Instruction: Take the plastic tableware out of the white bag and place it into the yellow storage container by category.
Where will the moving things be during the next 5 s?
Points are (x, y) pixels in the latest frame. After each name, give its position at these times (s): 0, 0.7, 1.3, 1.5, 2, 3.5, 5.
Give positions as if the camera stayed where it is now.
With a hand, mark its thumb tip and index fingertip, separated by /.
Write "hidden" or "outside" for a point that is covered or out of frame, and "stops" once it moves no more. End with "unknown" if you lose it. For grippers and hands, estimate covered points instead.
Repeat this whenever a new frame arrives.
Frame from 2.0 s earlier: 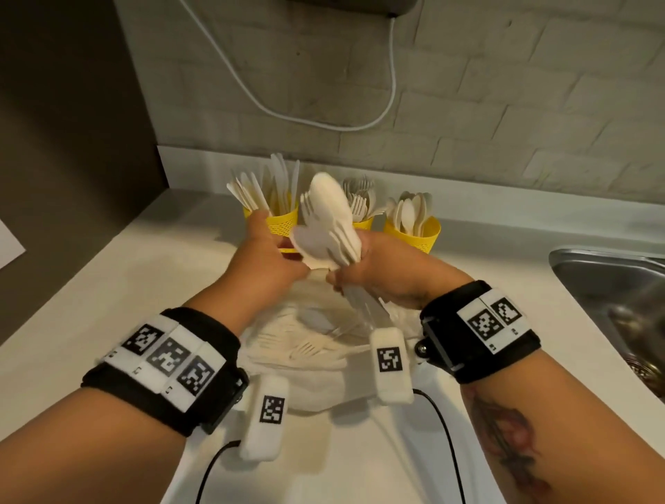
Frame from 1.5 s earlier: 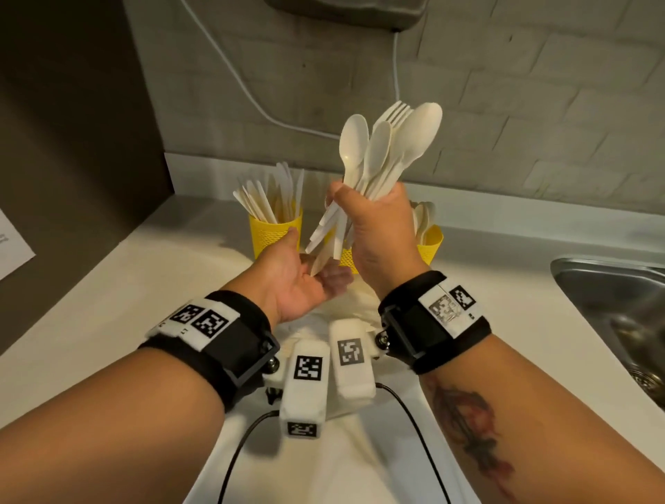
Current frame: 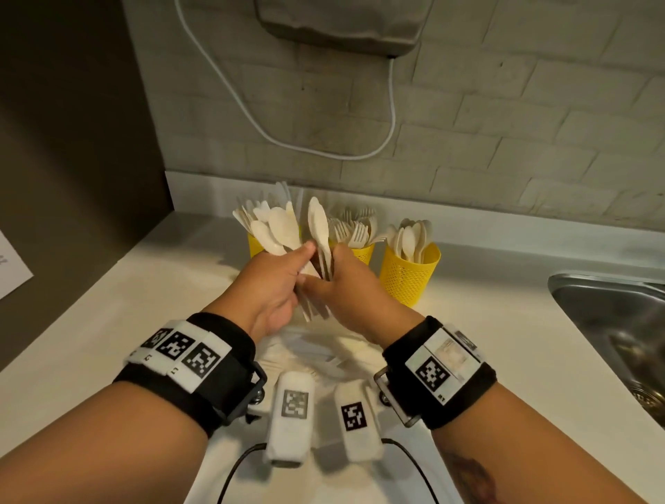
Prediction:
bunch of mixed plastic cutlery: (286, 249) (295, 269) (303, 273) (315, 274) (326, 280) (311, 284) (306, 284)
bunch of plastic spoons: (320, 239) (342, 254) (362, 245) (353, 238) (370, 240) (410, 240) (424, 229)
white plastic knife: hidden hidden hidden hidden hidden (319, 286) (310, 261)
left hand: (314, 246)/(323, 243) (316, 261)/(320, 251) (313, 265)/(315, 254) (328, 276)/(337, 252) (347, 288)/(351, 275) (331, 276)/(338, 270) (330, 275)/(331, 282)
right hand: (296, 276)/(308, 274) (326, 267)/(313, 255) (334, 257)/(339, 253) (328, 258)/(335, 255) (350, 249)/(349, 248) (425, 232)/(419, 220) (463, 193)/(454, 160)

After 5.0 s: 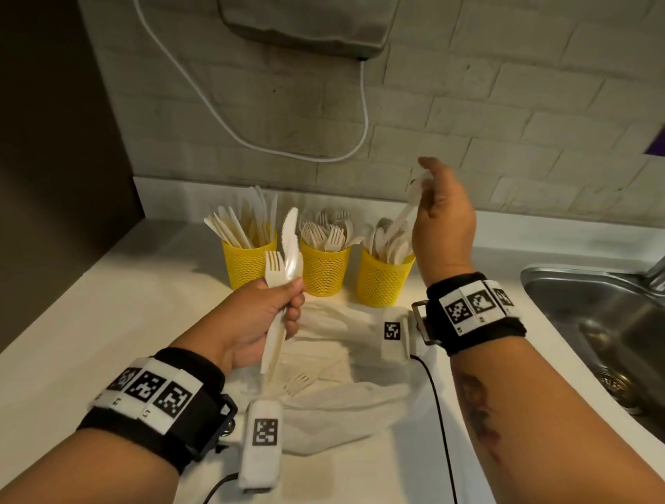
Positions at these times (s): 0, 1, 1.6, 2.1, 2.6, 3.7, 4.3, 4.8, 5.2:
bunch of mixed plastic cutlery: (281, 291) (306, 276) (299, 283) (303, 284) (248, 285) hidden hidden hidden hidden
bunch of plastic spoons: (397, 231) (391, 244) hidden hidden hidden hidden hidden hidden hidden
white plastic knife: (288, 265) (312, 245) (333, 241) (320, 258) (292, 167) (239, 235) stops
left hand: (306, 281)/(306, 287) (311, 283)/(324, 273) (315, 271)/(325, 288) (314, 278)/(324, 294) (253, 264)/(265, 282) unknown
right hand: (433, 195)/(424, 162) (296, 248)/(292, 267) (326, 241)/(332, 211) (319, 252)/(313, 228) (307, 149)/(317, 104) unknown

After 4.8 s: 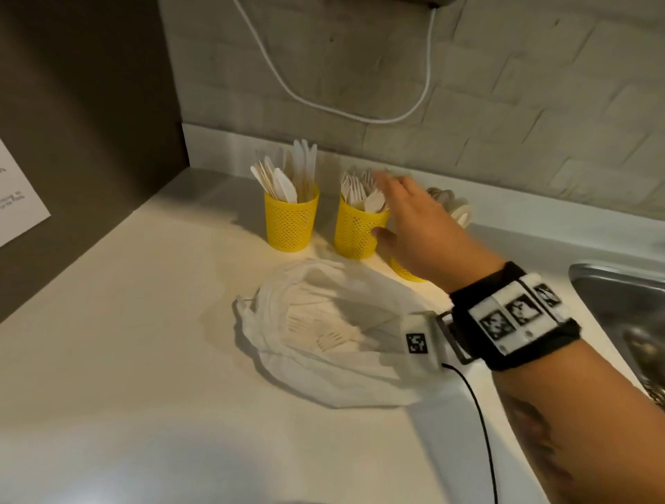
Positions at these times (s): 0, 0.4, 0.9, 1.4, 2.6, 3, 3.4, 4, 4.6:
white bag: (332, 335) (332, 335) (338, 324) (329, 339) (335, 355) (346, 356) (338, 366) (367, 359) (358, 328)
bunch of mixed plastic cutlery: hidden hidden hidden (356, 317) (366, 320) (410, 271) (353, 343) (429, 256) (432, 174)
white plastic fork: hidden hidden hidden hidden hidden (366, 394) (366, 394) (404, 216) (446, 115)

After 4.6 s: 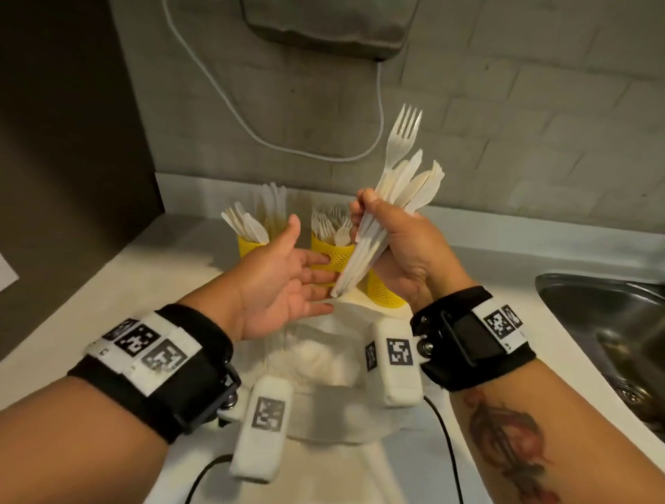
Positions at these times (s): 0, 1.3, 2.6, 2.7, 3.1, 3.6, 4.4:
bunch of mixed plastic cutlery: (387, 213) (317, 267) (306, 252) (305, 252) (318, 237) (310, 252) (311, 250)
white plastic fork: (393, 161) (306, 252) (302, 239) (302, 239) (317, 232) (290, 239) (292, 235)
bunch of plastic knives: hidden hidden (338, 258) (336, 263) (347, 247) (344, 262) (342, 250)
left hand: (303, 221)/(338, 265) (329, 292)/(333, 301) (321, 284)/(327, 276) (318, 285)/(326, 264) (326, 275)/(330, 241) (326, 295)/(333, 252) (316, 269)/(327, 255)
right hand: (364, 198)/(361, 198) (334, 245)/(341, 260) (303, 257)/(317, 259) (299, 262)/(316, 261) (315, 253)/(325, 246) (309, 259)/(317, 249) (327, 256)/(317, 261)

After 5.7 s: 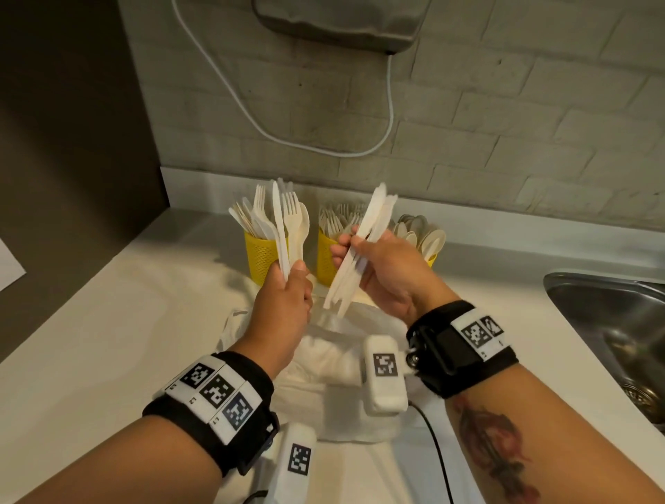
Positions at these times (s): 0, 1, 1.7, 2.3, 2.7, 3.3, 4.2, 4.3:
bunch of mixed plastic cutlery: (285, 239) (225, 246) (238, 240) (268, 242) (237, 247) (270, 241) (358, 250) (362, 252)
white plastic fork: (270, 229) (212, 243) (228, 232) (227, 241) (227, 247) (280, 247) (359, 245) (362, 250)
bunch of plastic knives: (361, 249) (277, 203) (282, 211) hidden hidden hidden hidden hidden
white plastic knife: (281, 229) (218, 241) (239, 234) (277, 238) (313, 148) hidden hidden hidden
white plastic spoon: (301, 231) (234, 242) (246, 231) hidden hidden (280, 223) (383, 231) (375, 239)
cream plastic fork: (293, 229) (227, 242) hidden hidden (242, 241) (271, 236) (363, 293) (365, 322)
left hand: (297, 259)/(308, 269) (244, 267)/(253, 275) (256, 264)/(258, 271) (286, 263)/(279, 272) (251, 264)/(264, 278) (273, 260)/(291, 272) (361, 270)/(370, 283) (364, 269)/(368, 286)
right hand: (352, 241)/(346, 230) (264, 215)/(265, 206) (274, 192)/(286, 171) (280, 227)/(282, 223) (329, 131)/(332, 129) (288, 215)/(289, 211) (404, 217)/(394, 211) (387, 230)/(379, 228)

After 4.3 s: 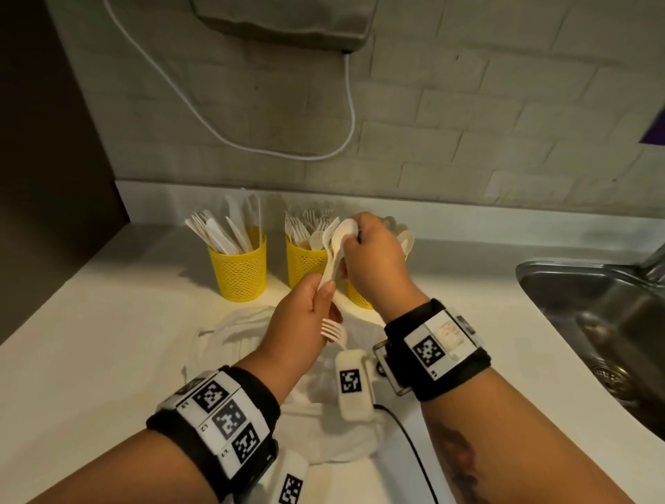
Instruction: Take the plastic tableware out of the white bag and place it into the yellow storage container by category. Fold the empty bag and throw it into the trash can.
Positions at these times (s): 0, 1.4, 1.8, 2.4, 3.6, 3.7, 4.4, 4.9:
white bag: (312, 405) (312, 405) (312, 405) (312, 405) (312, 405) (312, 405) (332, 354) (320, 372)
bunch of mixed plastic cutlery: (327, 260) (260, 252) (313, 244) hidden hidden hidden hidden hidden
white plastic fork: (327, 258) (260, 252) (313, 244) hidden hidden hidden hidden hidden
cream plastic fork: (335, 333) (322, 292) (315, 241) hidden hidden hidden hidden hidden
left hand: (330, 278)/(336, 294) (265, 280)/(273, 295) (309, 291)/(305, 264) unknown
right hand: (353, 235)/(345, 233) (316, 301)/(313, 300) (306, 236)/(305, 238) unknown

